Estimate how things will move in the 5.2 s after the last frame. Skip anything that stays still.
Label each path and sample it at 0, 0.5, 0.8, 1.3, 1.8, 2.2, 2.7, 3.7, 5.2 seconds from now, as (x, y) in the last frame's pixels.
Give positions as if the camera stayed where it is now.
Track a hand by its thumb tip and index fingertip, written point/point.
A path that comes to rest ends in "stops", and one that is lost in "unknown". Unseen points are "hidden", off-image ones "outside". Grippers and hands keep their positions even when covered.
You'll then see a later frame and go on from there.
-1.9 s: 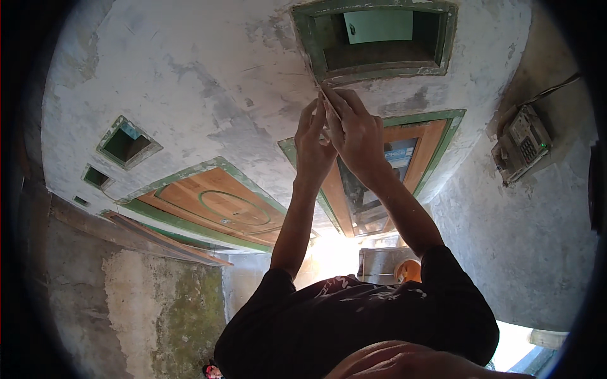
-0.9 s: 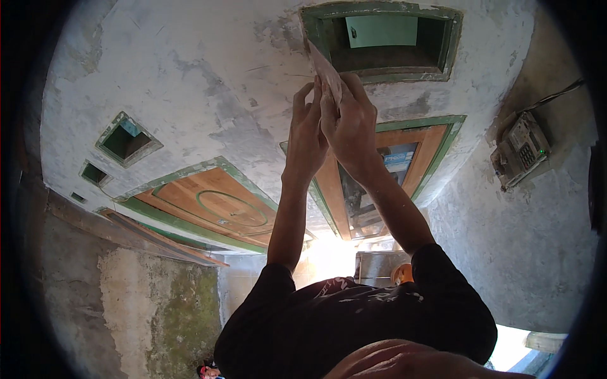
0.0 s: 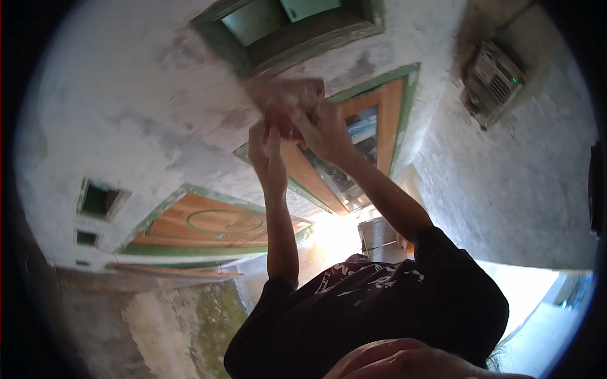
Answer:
wide dark red plastic scraper: (285, 100) (382, 197) (402, 216) (422, 218) (416, 202) (424, 229) (414, 241) (406, 245) (442, 154)
left hand: (280, 130)/(276, 119) (382, 218)/(382, 209) (401, 226)/(401, 230) (406, 234)/(406, 228) (414, 209)/(413, 210) (396, 229)/(395, 225) (398, 236)/(398, 232) (398, 237)/(398, 235) (428, 182)/(425, 180)
right hand: (294, 115)/(299, 111) (387, 208)/(387, 202) (403, 228)/(405, 222) (422, 224)/(421, 222) (418, 211)/(418, 209) (424, 229)/(425, 224) (413, 238)/(415, 243) (410, 242)/(411, 243) (456, 173)/(447, 165)

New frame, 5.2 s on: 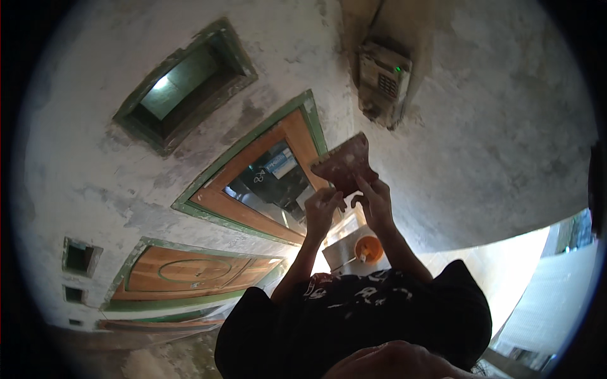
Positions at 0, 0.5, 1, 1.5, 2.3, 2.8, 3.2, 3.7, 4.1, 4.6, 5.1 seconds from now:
wide dark red plastic scraper: (345, 166) (317, 178) (320, 190) (345, 185) (349, 203) (311, 210) (272, 204) (225, 202) (215, 210) (199, 161) (89, 164)
left hand: (340, 194)/(338, 193) (311, 202)/(312, 199) (313, 214)/(315, 212) (356, 219)/(336, 191) (363, 237)/(356, 198) (328, 242)/(321, 210) (274, 227)/(277, 227) (242, 221)/(237, 217) (225, 226)/(225, 221) (220, 207)/(201, 198) (106, 195)/(94, 175)
right hand: (361, 179)/(353, 174) (329, 206)/(326, 189) (334, 206)/(329, 199) (354, 207)/(352, 197) (364, 220)/(350, 218) (326, 216)/(314, 216) (285, 214)/(282, 210) (239, 212)/(236, 208) (234, 218)/(232, 215) (224, 175)/(225, 177) (127, 155)/(130, 162)

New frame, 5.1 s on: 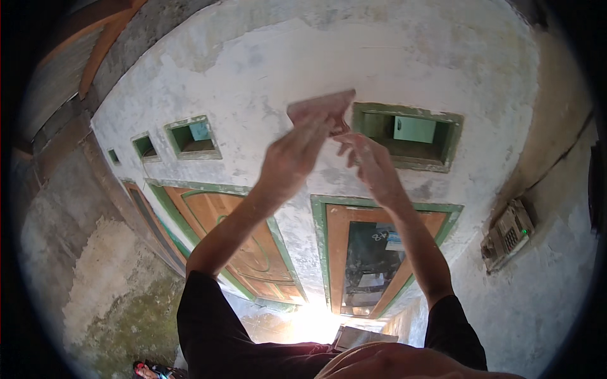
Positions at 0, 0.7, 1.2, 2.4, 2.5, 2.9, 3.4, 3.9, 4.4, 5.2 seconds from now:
wide dark red plastic scraper: (322, 110) (204, 23) (214, 22) (223, 49) (215, 51) (210, 44) (206, 16) (219, 44) (221, 24) (230, 68)
left hand: (313, 142)/(326, 122) (195, 42)/(202, 15) (215, 47)/(219, 28) (206, 73)/(218, 53) (200, 70)/(210, 51) (199, 40)/(207, 32) (198, 8)/(203, 7) (206, 57)/(214, 47) (209, 19)/(212, 15) (212, 80)/(221, 70)
right hand: (358, 139)/(344, 143) (386, 137)/(393, 142) (385, 142)/(394, 147) (383, 145)/(383, 138) (383, 144)/(385, 138) (379, 142)/(392, 140) (381, 141)/(396, 143) (378, 140)/(392, 141) stops

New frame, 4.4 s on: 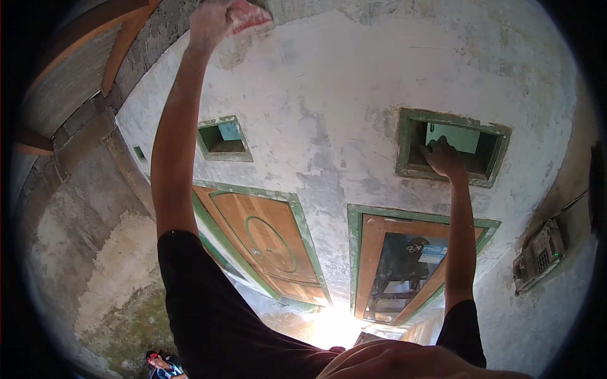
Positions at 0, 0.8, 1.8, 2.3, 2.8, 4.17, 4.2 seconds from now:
wide dark red plastic scraper: (247, 16) (259, 64) (255, 57) (361, 225) (420, 280) (402, 331) (401, 330)
yellow putty knife: hidden hidden hidden hidden (418, 354) (378, 370) (378, 369)
left hand: (232, 11)/(236, 7) (239, 77)/(249, 66) (239, 80)/(250, 68) (348, 221)/(347, 215) (412, 271)/(415, 267) (398, 324)/(399, 324) (398, 324)/(399, 324)
right hand: (419, 146)/(432, 149) (420, 148)/(429, 147) (420, 148)/(431, 151) (422, 151)/(429, 148) (445, 310)/(445, 307) (390, 363)/(388, 369) (390, 363)/(388, 369)

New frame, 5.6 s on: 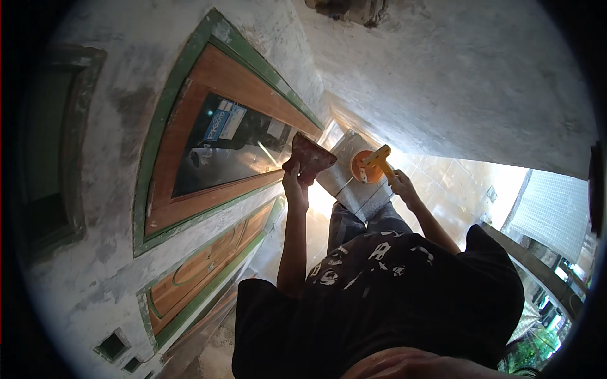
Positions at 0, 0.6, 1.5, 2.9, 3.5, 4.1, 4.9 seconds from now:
wide dark red plastic scraper: (309, 157) (325, 143) (340, 150) (336, 163) (332, 147) (316, 146) (334, 151)
yellow putty knife: (380, 158) (393, 146) (385, 156) (389, 134) (384, 140) (372, 150) (369, 149)
left hand: (296, 164)/(296, 157) (309, 150)/(309, 140) (326, 156)/(325, 147) (328, 172)/(321, 165) (325, 168)/(327, 154) (305, 157)/(297, 149) (324, 165)/(318, 156)
right hand: (392, 175)/(388, 178) (411, 168)/(394, 168) (402, 179)/(394, 173) (413, 156)/(403, 163) (405, 162)/(395, 167) (396, 171)/(385, 176) (390, 170)/(382, 174)

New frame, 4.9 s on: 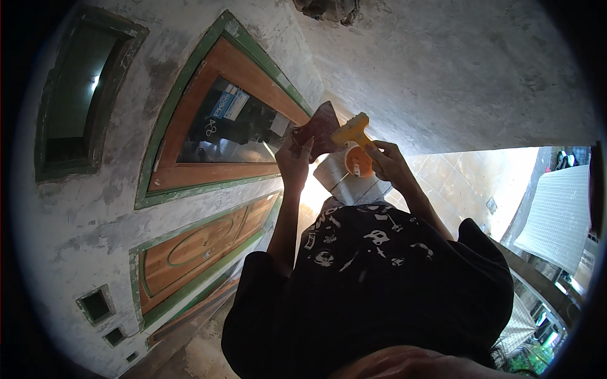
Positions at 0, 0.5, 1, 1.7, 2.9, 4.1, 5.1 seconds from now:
wide dark red plastic scraper: (320, 130) (319, 138) (320, 143) (323, 150) (298, 153) (203, 106) (81, 56)
yellow putty knife: (353, 131) (348, 128) (348, 123) (363, 162) hidden hidden hidden
left hand: (310, 141)/(306, 134) (311, 148)/(307, 140) (309, 150)/(308, 142) (315, 158)/(313, 155) (310, 163)/(303, 159) (217, 120)/(214, 112) (75, 66)/(92, 64)
right hand: (369, 146)/(364, 152) (367, 142)/(363, 152) (369, 138)/(364, 149) (368, 162)/(366, 168) (352, 166)/(345, 166) (217, 101)/(222, 110) (83, 35)/(91, 48)

